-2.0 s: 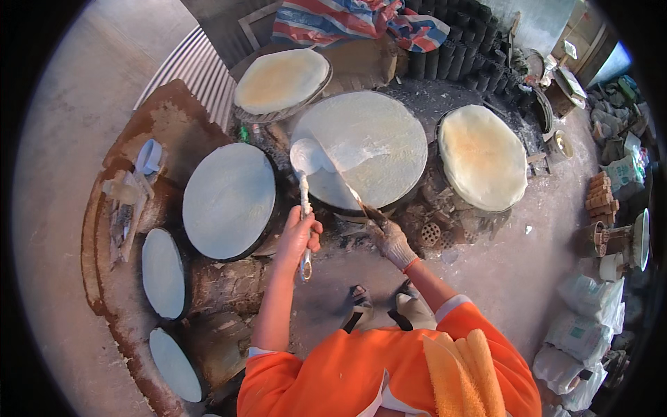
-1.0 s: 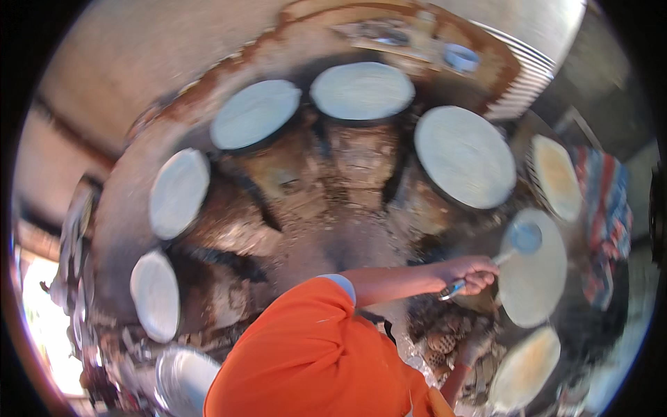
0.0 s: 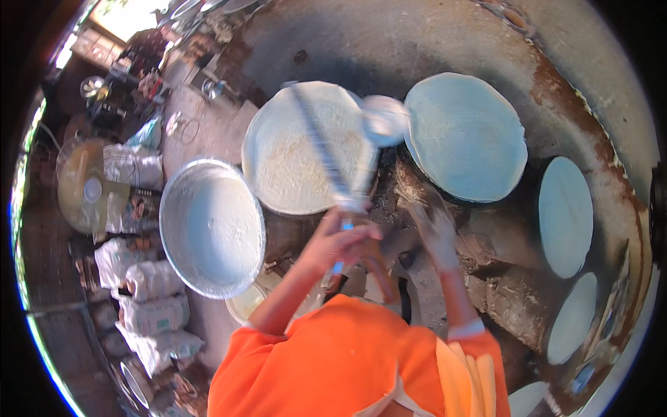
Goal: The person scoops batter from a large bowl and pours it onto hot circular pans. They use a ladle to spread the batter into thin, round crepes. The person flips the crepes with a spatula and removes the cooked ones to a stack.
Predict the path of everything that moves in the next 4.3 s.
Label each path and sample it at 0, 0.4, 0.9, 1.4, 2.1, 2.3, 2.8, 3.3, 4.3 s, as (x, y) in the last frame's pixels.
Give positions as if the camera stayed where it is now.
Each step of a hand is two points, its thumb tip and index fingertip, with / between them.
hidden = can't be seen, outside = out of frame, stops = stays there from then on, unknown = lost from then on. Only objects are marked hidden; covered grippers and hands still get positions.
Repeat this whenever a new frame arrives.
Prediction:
metal ladle: (367, 172) (238, 215) (225, 213) (320, 141) (357, 121) (350, 108) (504, 134) (520, 357) (483, 329)
long wooden-handled spatula: (339, 182) (240, 246) (223, 238) (301, 178) (337, 156) (331, 159) (459, 183) (500, 349) (462, 330)
round crepe with golden centre: (307, 149) (316, 150) (313, 126) (455, 138) (479, 141) (479, 123) (559, 231) outside outside
pale round crepe: (465, 137) (465, 137) (465, 137) (466, 138) (469, 140) (468, 123) (554, 224) outside outside
left hand: (366, 230)/(369, 208) (258, 253)/(253, 236) (237, 243)/(235, 223) (318, 206)/(317, 176) (341, 166)/(347, 150) (336, 172)/(342, 147) (470, 171)/(472, 156) (496, 354)/(502, 351) (452, 346)/(461, 336)
right hand: (417, 213)/(425, 194) (351, 104)/(362, 96) (382, 86)/(389, 90) (514, 156)/(526, 157) (509, 150)/(515, 143) (508, 153)/(519, 142) (559, 280)/(565, 277) outside (433, 352)/(435, 349)

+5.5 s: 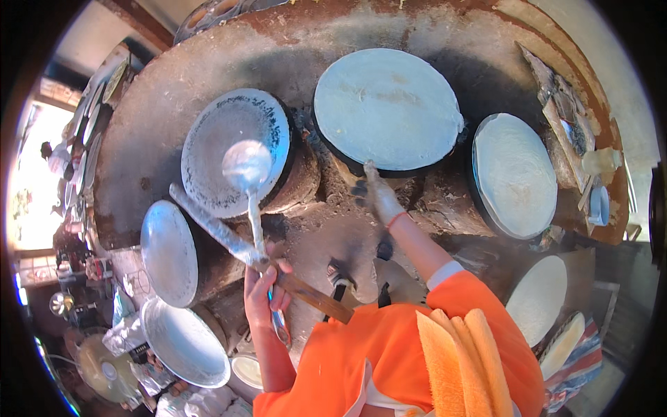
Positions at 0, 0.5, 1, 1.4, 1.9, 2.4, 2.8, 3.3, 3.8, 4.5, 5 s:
metal ladle: (256, 224) (255, 209) (382, 138) (372, 145) (358, 132) (253, 215) (201, 365) (218, 347) (171, 366) (141, 385) (113, 340)
long wooden-handled spatula: (255, 257) (245, 225) (417, 193) (406, 190) (451, 170) (369, 150) (164, 297) (213, 337) (165, 350) (128, 355) (138, 292)
left hand: (270, 269)/(269, 247) (275, 241)/(268, 226) (391, 171)/(382, 164) (388, 177)/(381, 174) (346, 157)/(361, 157) (262, 243)/(270, 228) (213, 369)/(212, 362) (224, 344)/(226, 347) (181, 375)/(182, 371) (144, 389)/(144, 386) (129, 351)/(127, 344)
right hand: (366, 168)/(360, 177) (304, 242)/(303, 216) (429, 254)/(437, 232) (425, 249)/(428, 231) (436, 242)/(440, 223) (399, 219)/(394, 214) (193, 307)/(201, 308) (221, 340)/(224, 338) (180, 340)/(166, 345) (144, 337)/(142, 342) (178, 310)/(171, 299)

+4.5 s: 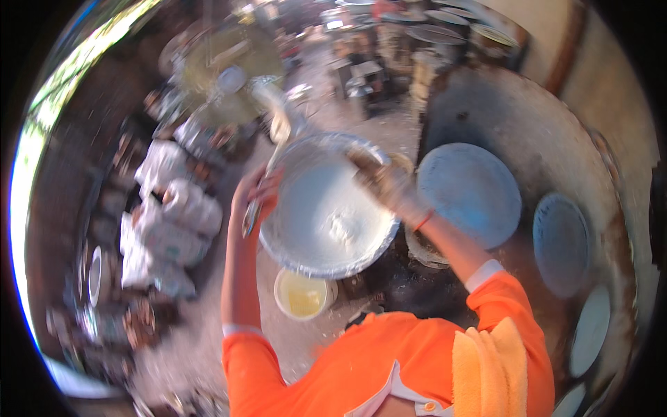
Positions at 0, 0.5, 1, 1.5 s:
metal ladle: (273, 162) (416, 134) (475, 193) (472, 179)
long wooden-handled spatula: (318, 133) (467, 177) (493, 223) (500, 233)
left hand: (263, 166)/(277, 169) (412, 170)/(418, 166) (456, 216)/(466, 200) (450, 199)/(464, 182)
right hand: (375, 171)/(361, 166) (480, 247)/(480, 232) (484, 256)/(489, 247) (487, 269)/(495, 263)

